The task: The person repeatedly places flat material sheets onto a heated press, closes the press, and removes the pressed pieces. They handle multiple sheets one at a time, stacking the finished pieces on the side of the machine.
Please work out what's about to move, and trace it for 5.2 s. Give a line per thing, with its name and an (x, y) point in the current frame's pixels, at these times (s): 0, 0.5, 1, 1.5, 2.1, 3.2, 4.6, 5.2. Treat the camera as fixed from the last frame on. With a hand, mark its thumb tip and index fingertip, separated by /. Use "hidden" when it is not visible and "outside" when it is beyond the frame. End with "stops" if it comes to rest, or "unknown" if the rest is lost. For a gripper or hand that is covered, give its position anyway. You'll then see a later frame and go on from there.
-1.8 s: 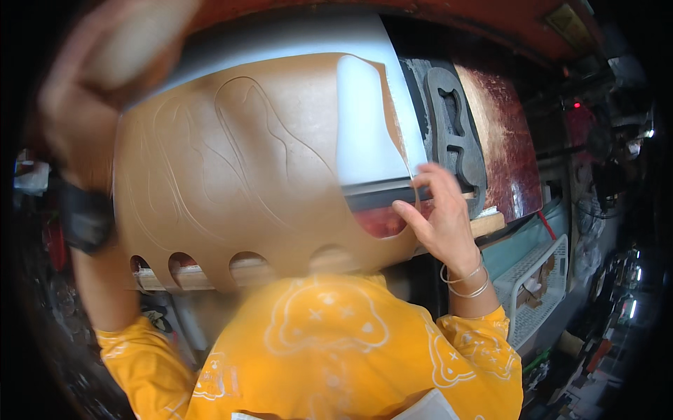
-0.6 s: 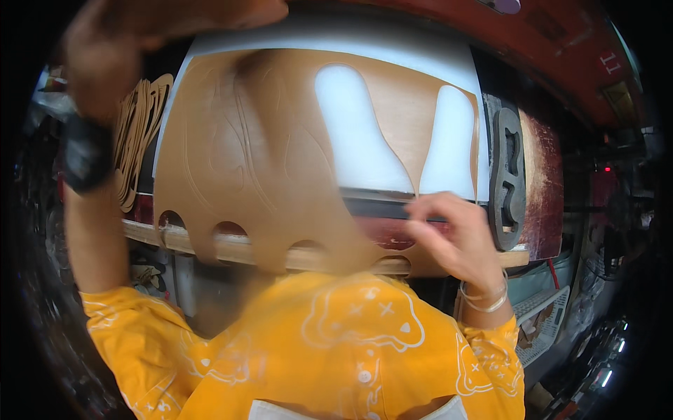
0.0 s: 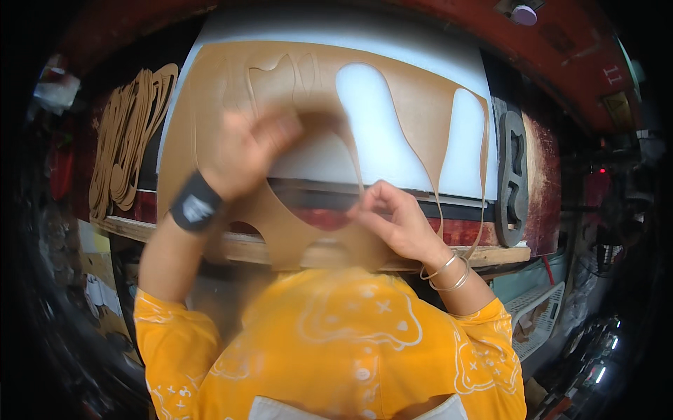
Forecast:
tan sheet with sole-shaped holes: (345, 163) (349, 157) (362, 153) (341, 127) (349, 106) stops
bunch of tan sole-shaped outline pieces: (294, 121) (142, 52) (231, 179) (261, 136) (331, 59) (433, 35) (475, 89) (441, 107)
bunch of tan inner cutout pieces: hidden hidden hidden hidden (331, 59) (460, 62) (512, 218) hidden
left hand: (280, 132)/(282, 105) (119, 105)/(134, 67) (207, 180)/(210, 153) unknown
right hand: (359, 213)/(365, 210) (308, 227)/(315, 217) (260, 203)/(264, 208) (279, 222)/(273, 182) (448, 147)/(445, 116) (484, 94)/(457, 57) (572, 219)/(566, 198) (557, 279)/(550, 269)

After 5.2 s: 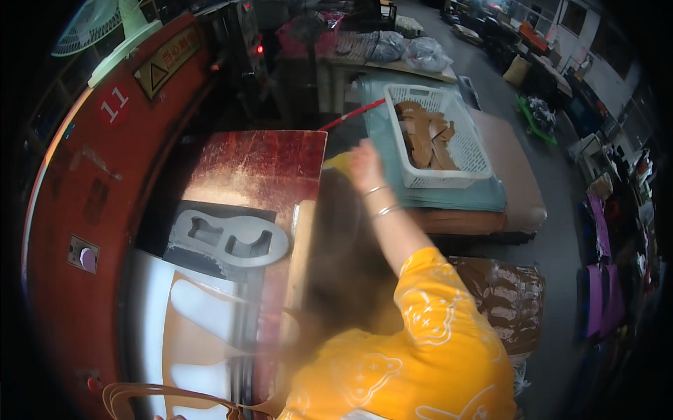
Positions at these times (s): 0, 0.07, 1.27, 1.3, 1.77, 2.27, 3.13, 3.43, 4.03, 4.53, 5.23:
tan sheet with sole-shaped holes: (205, 344) (205, 344) (205, 344) (214, 354) (207, 352) (249, 300) (459, 337) stops
bunch of tan sole-shaped outline pieces: (173, 397) (174, 393) outside outside hidden hidden hidden hidden hidden hidden hidden
right hand: (364, 132)/(354, 139) (311, 153)/(300, 155) (193, 289)/(180, 272) (201, 280)/(188, 260) (209, 304)/(210, 297) (419, 316)/(411, 314) outside outside outside outside outside

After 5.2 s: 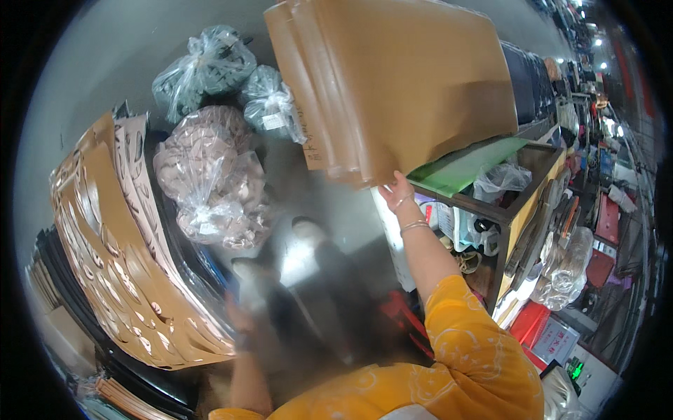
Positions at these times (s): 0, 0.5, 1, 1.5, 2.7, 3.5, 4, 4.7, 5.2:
glossy tan leather sheet: (415, 89) (427, 84) (530, 72) (459, 92) (473, 53) (501, 37) hidden hidden hidden
left hand: (247, 295)/(232, 288) (279, 324)/(277, 315) (240, 388)/(241, 388) (346, 333)/(341, 315) (323, 212)/(307, 202) (499, 22)/(494, 16) unknown
right hand: (393, 168)/(390, 172) (386, 156)/(377, 168) (617, 175)/(612, 205) (385, 174)/(382, 181) (390, 136)/(390, 151) (591, 83)/(588, 103) unknown

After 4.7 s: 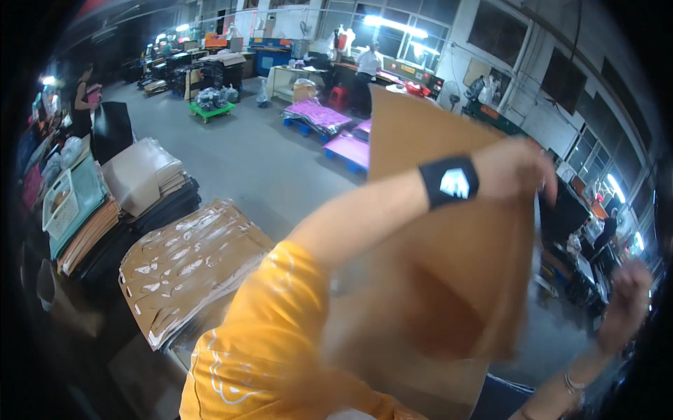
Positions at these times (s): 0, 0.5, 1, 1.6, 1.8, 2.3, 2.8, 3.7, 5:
glossy tan leather sheet: (447, 241) (172, 378) (42, 296) hidden hidden hidden hidden hidden hidden
left hand: (537, 185)/(550, 196) (223, 337)/(243, 328) (119, 397)/(104, 362) unknown
right hand: (633, 284)/(616, 268) (179, 251)/(193, 254) unknown

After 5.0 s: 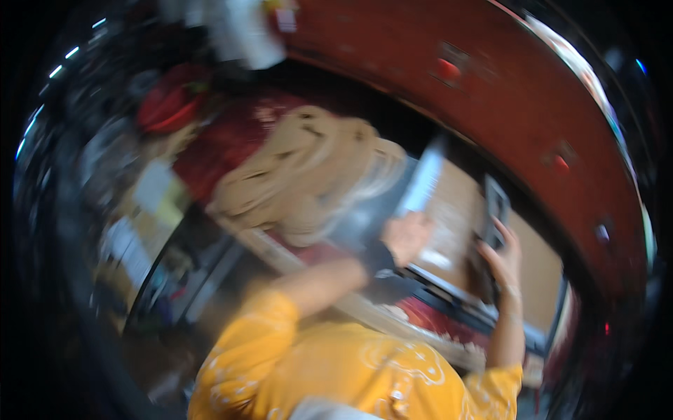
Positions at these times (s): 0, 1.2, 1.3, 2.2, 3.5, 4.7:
gray sole-shaped cutting die: (494, 226) (451, 204) (451, 204) hidden (402, 264) (433, 321)
sliding press table with white cutting board: (473, 247) (473, 247) (473, 247) (464, 257) (449, 294) (436, 319)
left hand: (425, 235)/(425, 229) (409, 251)/(412, 225) (409, 250)/(413, 224) (396, 286)/(396, 280) (366, 352)/(351, 349) (351, 377)/(348, 375)
right hand: (483, 249)/(494, 222) (426, 218)/(448, 190) (425, 219)/(447, 191) (603, 291)/(605, 296) (381, 280)/(415, 239) (558, 333)/(581, 336)

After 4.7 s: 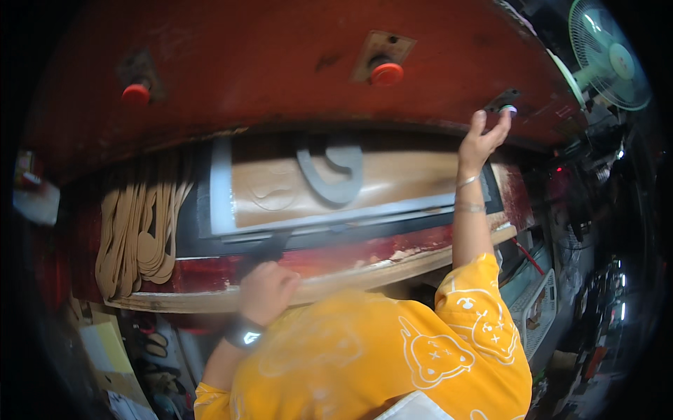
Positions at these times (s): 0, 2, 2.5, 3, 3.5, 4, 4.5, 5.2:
gray sole-shaped cutting die: (331, 168) (366, 134) (381, 163) (381, 163) (381, 163) (381, 163) (384, 132) (425, 148)
sliding press table with white cutting board: (352, 189) (345, 169) (348, 175) (364, 214) (366, 211) (364, 205) (356, 166) (365, 179)
left hand: (297, 279)/(292, 279) (292, 274)/(275, 281) (300, 279)/(293, 279) (286, 269)/(277, 273) (281, 266)/(270, 273) (285, 268)/(273, 276) (287, 277)/(274, 285) (306, 278)/(300, 278)
right hand: (472, 110)/(502, 106) (364, 170)/(367, 126) (414, 141)/(432, 115) (501, 150)/(520, 146) (400, 264)/(401, 249) (410, 246)/(409, 227) (382, 170)/(386, 131) (414, 158)/(423, 133)

